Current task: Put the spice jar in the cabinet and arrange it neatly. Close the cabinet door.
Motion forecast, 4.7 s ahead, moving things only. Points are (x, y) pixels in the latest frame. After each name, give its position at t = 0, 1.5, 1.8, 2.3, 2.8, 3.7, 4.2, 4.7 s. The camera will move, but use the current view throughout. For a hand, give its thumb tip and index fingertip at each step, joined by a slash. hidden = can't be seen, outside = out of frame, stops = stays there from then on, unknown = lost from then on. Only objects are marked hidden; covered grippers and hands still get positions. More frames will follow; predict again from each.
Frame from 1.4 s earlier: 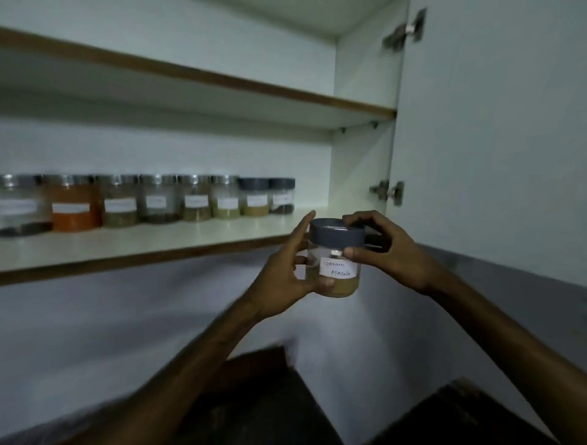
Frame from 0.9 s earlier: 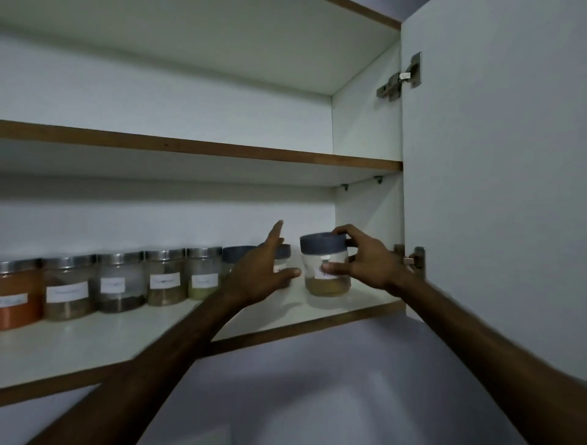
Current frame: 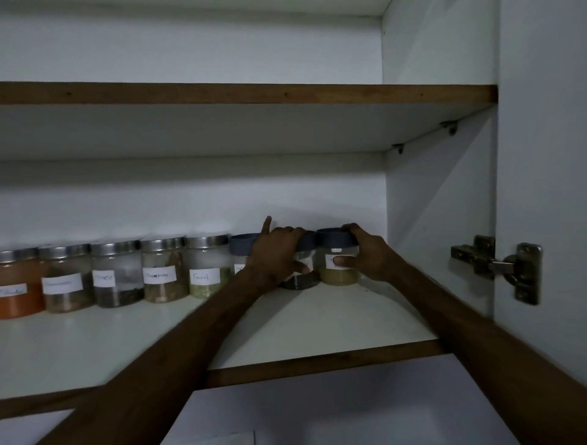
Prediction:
wooden cabinet door with white inner face: (546, 184) (546, 184) (546, 184) (546, 184) (546, 184) outside (372, 66) (348, 106)
left hand: (309, 267)/(309, 229) outside outside unknown
right hand: (335, 265)/(340, 235) (87, 305)/(92, 233) (36, 344)/(76, 229) unknown

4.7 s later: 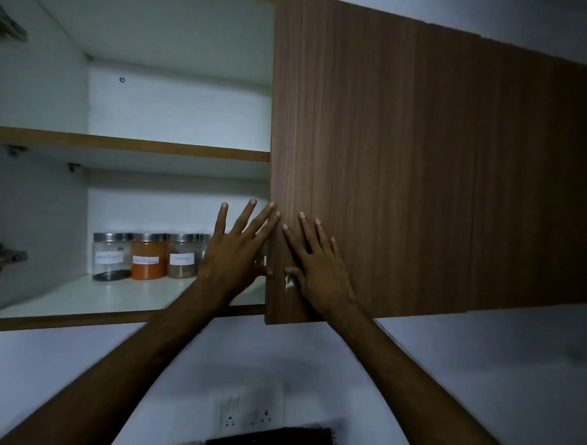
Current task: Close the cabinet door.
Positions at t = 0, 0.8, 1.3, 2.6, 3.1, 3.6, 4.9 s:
wooden cabinet door with white inner face: (376, 165) (378, 167) (355, 172) (355, 172) (355, 172) (384, 165) (378, 170)
wooden cabinet door with white inner face: outside outside outside hidden outside (121, 134) (127, 152)
left hand: (280, 269)/(275, 209) (282, 278)/(277, 222) (231, 292)/(220, 229) unknown
right hand: (283, 264)/(289, 222) (281, 270)/(306, 216) (222, 278)/(245, 228) unknown

